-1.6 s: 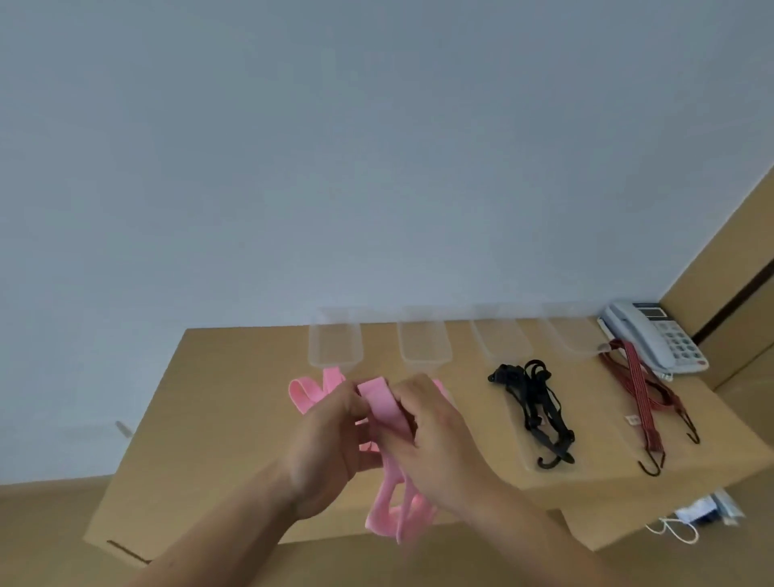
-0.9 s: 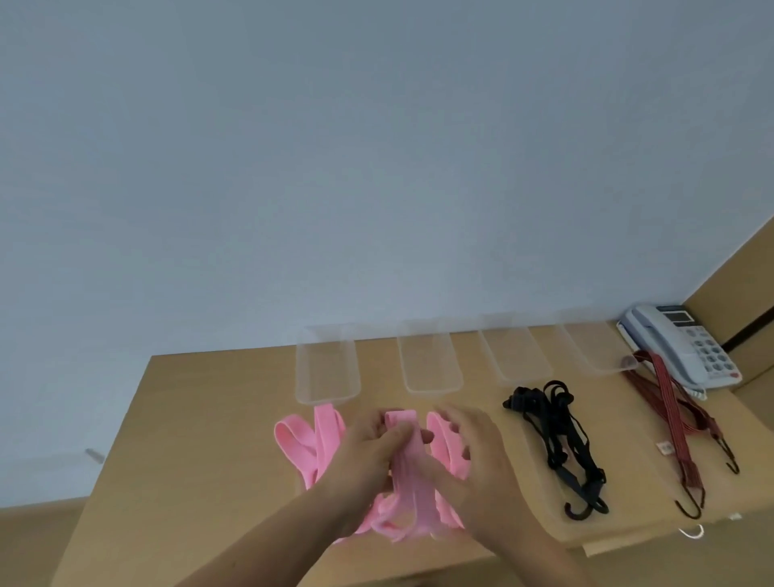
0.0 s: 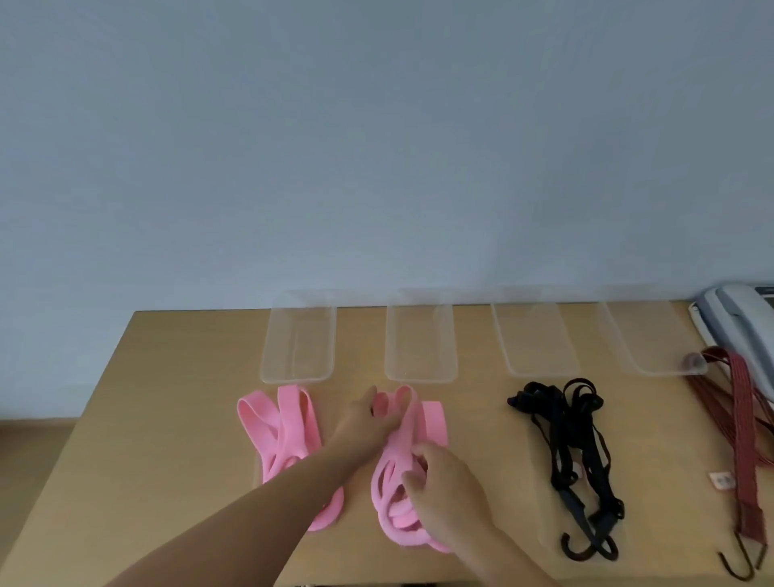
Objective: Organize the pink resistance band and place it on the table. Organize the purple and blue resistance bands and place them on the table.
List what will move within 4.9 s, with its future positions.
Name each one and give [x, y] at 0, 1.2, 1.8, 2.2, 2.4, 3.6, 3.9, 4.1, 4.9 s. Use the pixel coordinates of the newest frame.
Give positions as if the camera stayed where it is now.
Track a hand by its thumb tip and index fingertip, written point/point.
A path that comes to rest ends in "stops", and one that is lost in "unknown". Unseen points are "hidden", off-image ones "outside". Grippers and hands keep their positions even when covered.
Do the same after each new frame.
pink resistance band: [397, 466] [407, 510] hidden hidden hidden hidden hidden hidden hidden
left hand: [400, 409]/[384, 398] [283, 489]/[280, 446] outside unknown
right hand: [408, 465]/[406, 456] [372, 452]/[383, 445] outside outside outside outside outside outside outside

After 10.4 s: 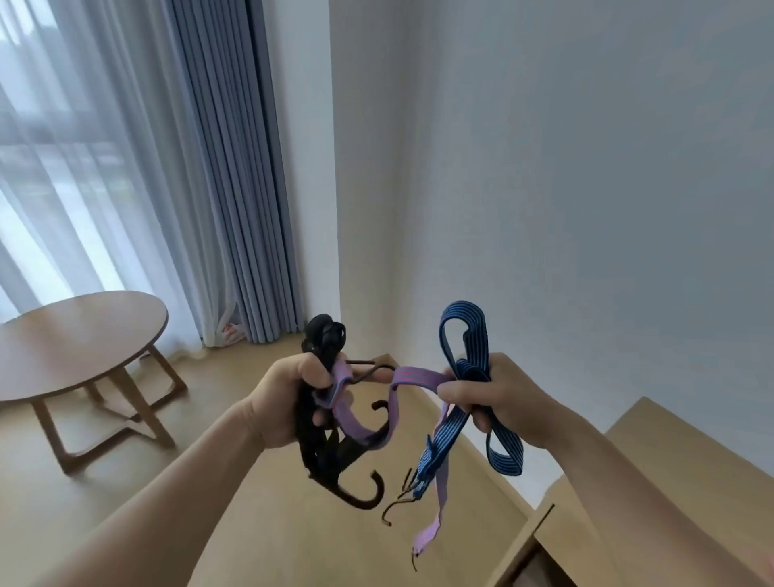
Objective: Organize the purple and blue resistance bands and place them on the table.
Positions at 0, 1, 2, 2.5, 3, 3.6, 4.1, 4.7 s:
black bungee cord with hooks: [323, 411] [350, 414] outside hidden outside outside hidden hidden
blue striped elastic band: [469, 387] [431, 400] outside outside hidden hidden hidden hidden
purple striped elastic band: [405, 381] [365, 404] outside hidden hidden hidden hidden hidden
left hand: [334, 383]/[342, 391] [384, 391]/[393, 399] outside unknown
right hand: [439, 391]/[466, 404] [410, 400]/[442, 419] outside outside unknown

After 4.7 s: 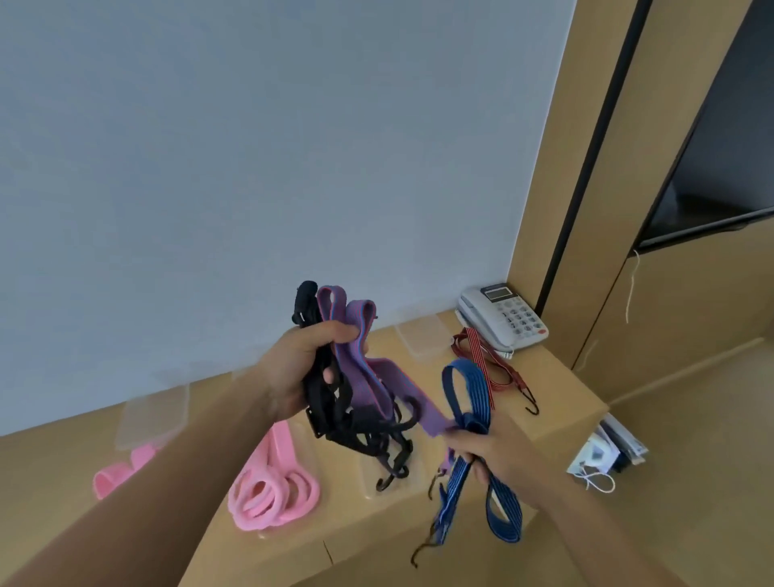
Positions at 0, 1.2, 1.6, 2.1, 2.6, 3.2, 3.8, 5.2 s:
black bungee cord with hooks: [327, 381] [463, 346] [484, 351] [424, 398] [396, 414] [428, 418] [431, 422] [393, 409]
blue striped elastic band: [473, 442] [502, 319] [521, 329] [510, 356] [495, 360] stops
purple striped elastic band: [375, 375] [465, 316] [482, 322] [476, 369] [456, 362] stops
left hand: [361, 339]/[349, 352] [482, 313]/[488, 315] [501, 321]/[506, 323] [439, 370]/[432, 383] [401, 379]/[390, 390] [404, 394]/[385, 379] [440, 419]/[426, 396] [393, 421]/[376, 393]
right hand: [440, 435]/[464, 460] [465, 329]/[459, 315] [492, 328]/[495, 335] [478, 346]/[484, 350] [470, 347]/[490, 323] [460, 360]/[470, 328] [448, 388]/[441, 380] [399, 408]/[393, 389]

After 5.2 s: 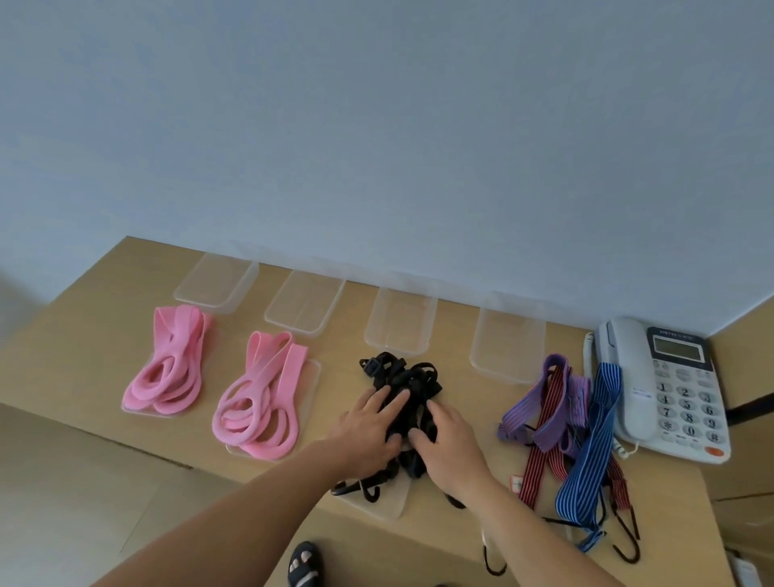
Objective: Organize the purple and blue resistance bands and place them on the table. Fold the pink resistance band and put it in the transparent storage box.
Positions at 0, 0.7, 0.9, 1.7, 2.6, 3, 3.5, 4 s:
pink resistance band: [169, 361] [169, 361] [169, 361] [166, 352] [67, 298] [42, 314] [63, 300] [58, 292]
left hand: [400, 431]/[404, 386] [147, 373]/[154, 330] [66, 383]/[74, 345] [114, 354]/[147, 324] [29, 249]/[64, 252] [8, 244]/[45, 252] outside/[37, 249] [12, 242]/[14, 240]
right hand: [415, 422]/[428, 392] [195, 380]/[219, 348] [120, 377]/[143, 352] [147, 364]/[143, 369] [1, 192]/[27, 216] outside [3, 245]/[24, 229] [2, 231]/[13, 231]

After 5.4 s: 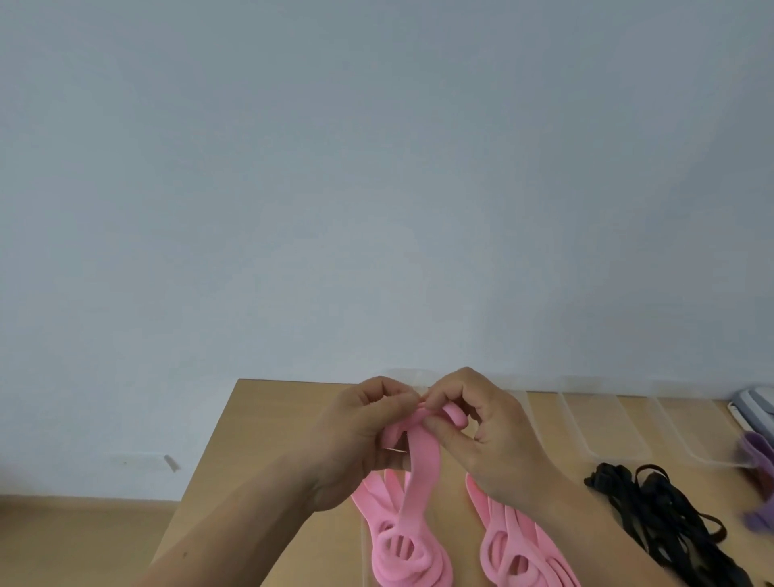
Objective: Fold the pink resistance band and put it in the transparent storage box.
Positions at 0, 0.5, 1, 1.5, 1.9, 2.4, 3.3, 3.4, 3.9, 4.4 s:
pink resistance band: [422, 466] [417, 481] [415, 513] [416, 498] [418, 516] [414, 493] [412, 494] [410, 493] [416, 488] [418, 497]
left hand: [421, 404]/[420, 409] [422, 454]/[412, 410] [419, 466]/[410, 461] [422, 482]/[424, 471] [417, 484]/[409, 470] [419, 468]/[405, 443] [421, 475]/[415, 450] [419, 473]/[408, 440] [421, 464]/[428, 455] [417, 445]/[418, 447]
right hand: [426, 416]/[428, 407] [424, 437]/[421, 430] [418, 474]/[420, 449] [420, 468]/[419, 445] [418, 469]/[416, 447] [420, 458]/[416, 442] [424, 483]/[421, 442] [420, 469]/[418, 438] [417, 454]/[418, 426] [420, 462]/[419, 432]

